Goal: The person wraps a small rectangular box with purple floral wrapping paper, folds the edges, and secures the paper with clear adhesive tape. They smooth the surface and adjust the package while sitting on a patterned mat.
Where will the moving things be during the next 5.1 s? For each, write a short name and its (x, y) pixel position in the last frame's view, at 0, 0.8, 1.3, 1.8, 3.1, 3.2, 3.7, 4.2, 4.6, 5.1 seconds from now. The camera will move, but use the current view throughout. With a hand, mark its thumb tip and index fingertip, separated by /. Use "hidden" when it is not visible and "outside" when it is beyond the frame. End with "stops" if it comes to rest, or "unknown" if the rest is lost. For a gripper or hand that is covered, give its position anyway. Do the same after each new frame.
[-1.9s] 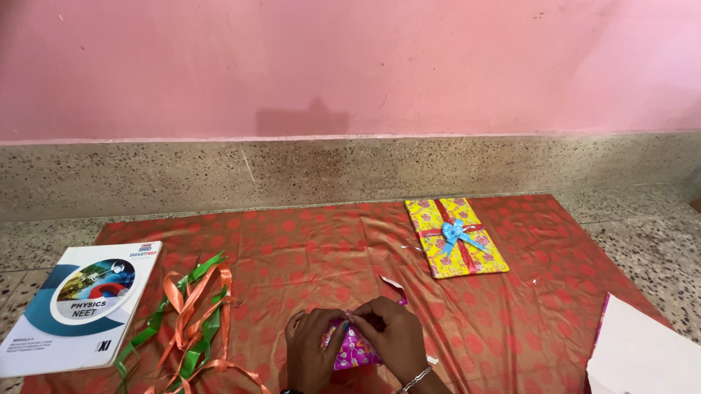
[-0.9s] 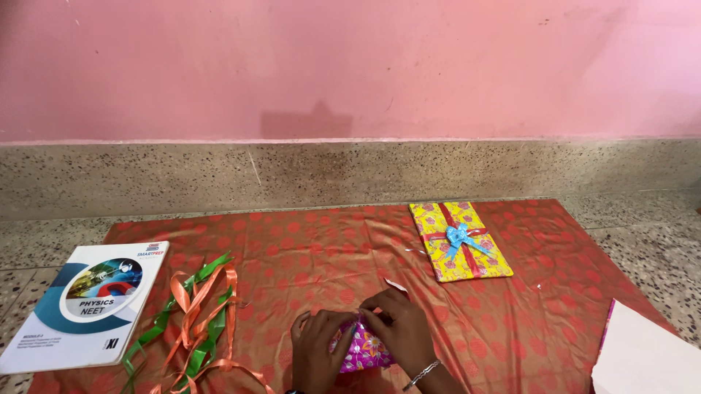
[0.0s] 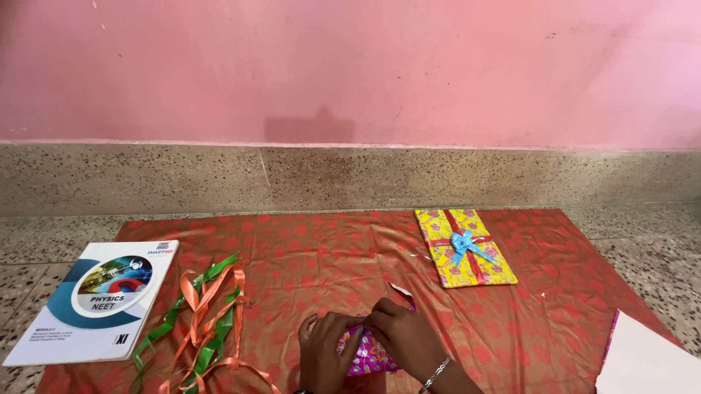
box wrapped in purple floral paper: (366, 353) (364, 349) (369, 348) (367, 353) (361, 375) (363, 373) (357, 361) (358, 368) (366, 385) (361, 386)
left hand: (360, 333)/(358, 320) (359, 328)/(358, 320) (353, 326)/(356, 321) (353, 333)/(356, 326) (314, 359)/(292, 346) (314, 344)/(290, 337) (328, 337)/(320, 316) (346, 349)/(343, 318) (342, 368)/(339, 336) (343, 372)/(346, 352)
right hand: (370, 330)/(370, 324) (379, 338)/(374, 333) (379, 365)/(369, 339) (384, 372)/(369, 347) (414, 393)/(412, 380) (412, 389)/(407, 376) (399, 384)/(394, 362) (406, 382)/(407, 351) (389, 361)/(382, 337) (384, 365)/(374, 349)

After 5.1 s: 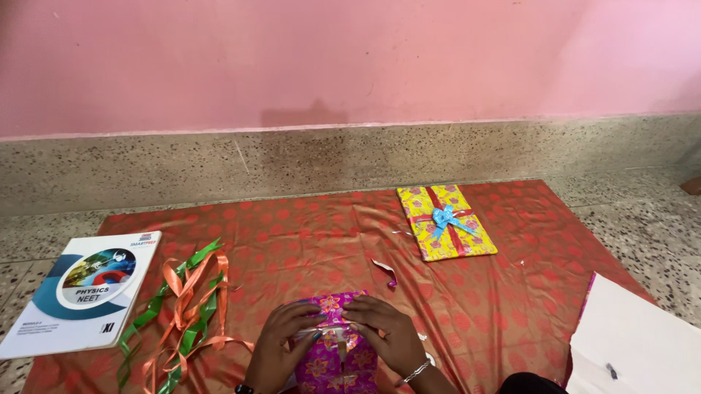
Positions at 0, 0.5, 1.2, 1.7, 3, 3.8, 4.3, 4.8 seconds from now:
box wrapped in purple floral paper: (334, 347) (331, 345) (331, 342) (332, 341) (331, 334) (335, 330) stops
left hand: (317, 336)/(320, 318) (322, 328)/(318, 314) (321, 319)/(318, 308) (322, 319)/(318, 307) (319, 307)/(319, 300) (332, 308)/(319, 300) (330, 307)/(331, 298) (330, 306)/(329, 300)
right hand: (355, 327)/(346, 313) (345, 324)/(341, 304) (328, 308)/(330, 304) (329, 304)/(333, 301) (342, 301)/(339, 294) (343, 299)/(343, 291) (345, 300)/(344, 292) (344, 308)/(342, 300)

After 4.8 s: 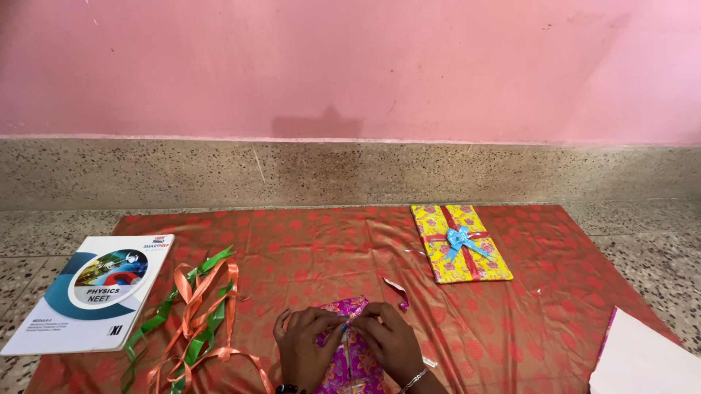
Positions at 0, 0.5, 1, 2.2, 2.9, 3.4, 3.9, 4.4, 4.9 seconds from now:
box wrapped in purple floral paper: (348, 353) (344, 353) (349, 356) (362, 325) (360, 322) (358, 320) (360, 318) (361, 316) (364, 322)
left hand: (343, 327)/(343, 321) (336, 322)/(333, 317) (345, 332)/(344, 327) (328, 339)/(315, 324) (330, 323)/(307, 300) (312, 304)/(320, 297) (335, 309)/(328, 294) (342, 308)/(325, 283) (334, 310)/(330, 305)
right hand: (357, 330)/(356, 321) (363, 348)/(346, 327) (378, 368)/(380, 349) (404, 329)/(411, 309) (392, 306)/(406, 288) stops

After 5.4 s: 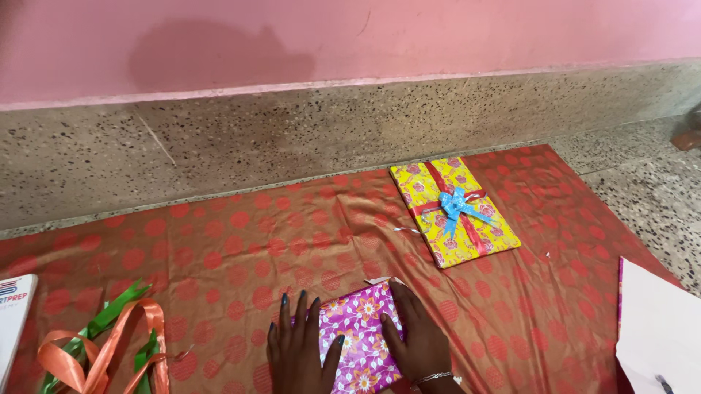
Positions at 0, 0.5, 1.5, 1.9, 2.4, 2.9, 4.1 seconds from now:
box wrapped in purple floral paper: (350, 344) (367, 340) (361, 336) (359, 339) (357, 342) (355, 339) (345, 312)
left hand: (340, 337)/(314, 296) (300, 328)/(293, 300) (299, 328)/(293, 307) (302, 330)/(301, 318) (309, 326)/(286, 304) (307, 326)/(294, 308) (286, 308)/(290, 303)
right hand: (383, 317)/(393, 281) (318, 354)/(317, 316) (358, 318)/(366, 280) (358, 318)/(367, 280) (354, 319)/(364, 281) (395, 323)/(400, 288) (426, 296)/(398, 273)

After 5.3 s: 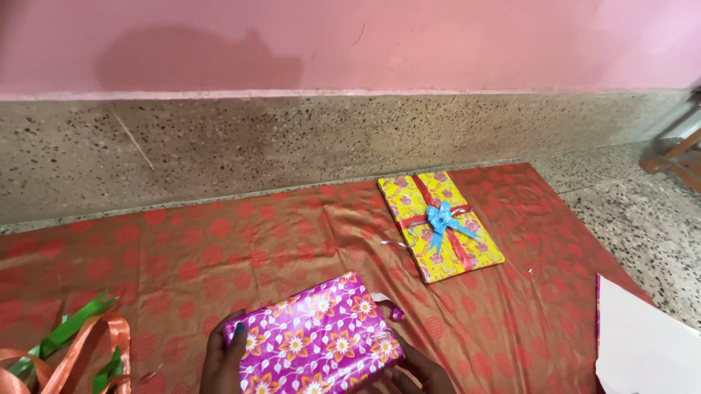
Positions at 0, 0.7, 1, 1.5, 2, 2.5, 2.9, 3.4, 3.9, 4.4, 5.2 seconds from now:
box wrapped in purple floral paper: (314, 341) (311, 358) (313, 359) (315, 361) (313, 361) (315, 360) (315, 360) (313, 358) outside outside outside
left hand: (240, 329)/(242, 318) (238, 338)/(248, 326) (234, 347)/(241, 329) (232, 343)/(238, 327) (221, 338)/(214, 317) (300, 354)/(288, 309) (289, 348)/(269, 305) (267, 347)/(234, 323) outside outside outside
right hand: (393, 370)/(389, 330) (339, 322)/(341, 291) (339, 324)/(342, 292) (340, 323)/(343, 291) (338, 322)/(341, 291) (340, 323)/(343, 293) (339, 322)/(343, 293) (350, 311)/(364, 281) (434, 375)/(409, 343) outside outside

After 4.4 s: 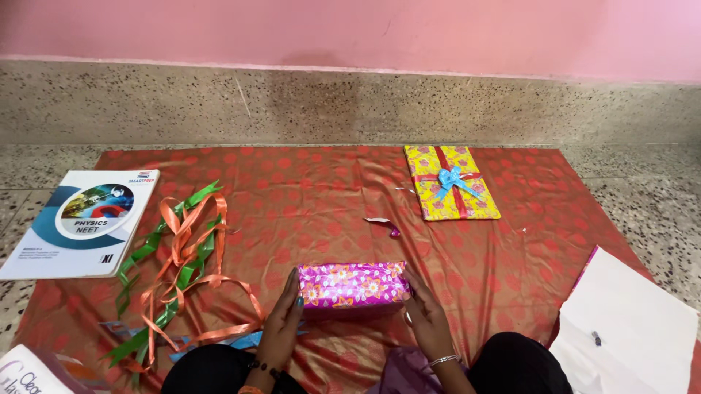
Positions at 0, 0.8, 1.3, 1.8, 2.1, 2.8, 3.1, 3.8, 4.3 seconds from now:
left hand: (301, 301)/(295, 272) (300, 303)/(295, 281) (302, 300)/(299, 277) (299, 301)/(299, 277) (301, 298)/(298, 279) (306, 306)/(306, 299) (312, 309)/(305, 298) (312, 289)/(307, 278) (308, 284)/(306, 273)
right hand: (404, 298)/(404, 275) (320, 295)/(312, 270) (314, 314)/(308, 281) (308, 305)/(310, 285) (320, 311)/(309, 283) (322, 310)/(314, 287) (321, 304)/(314, 284) (330, 308)/(331, 269) (345, 295)/(328, 263)

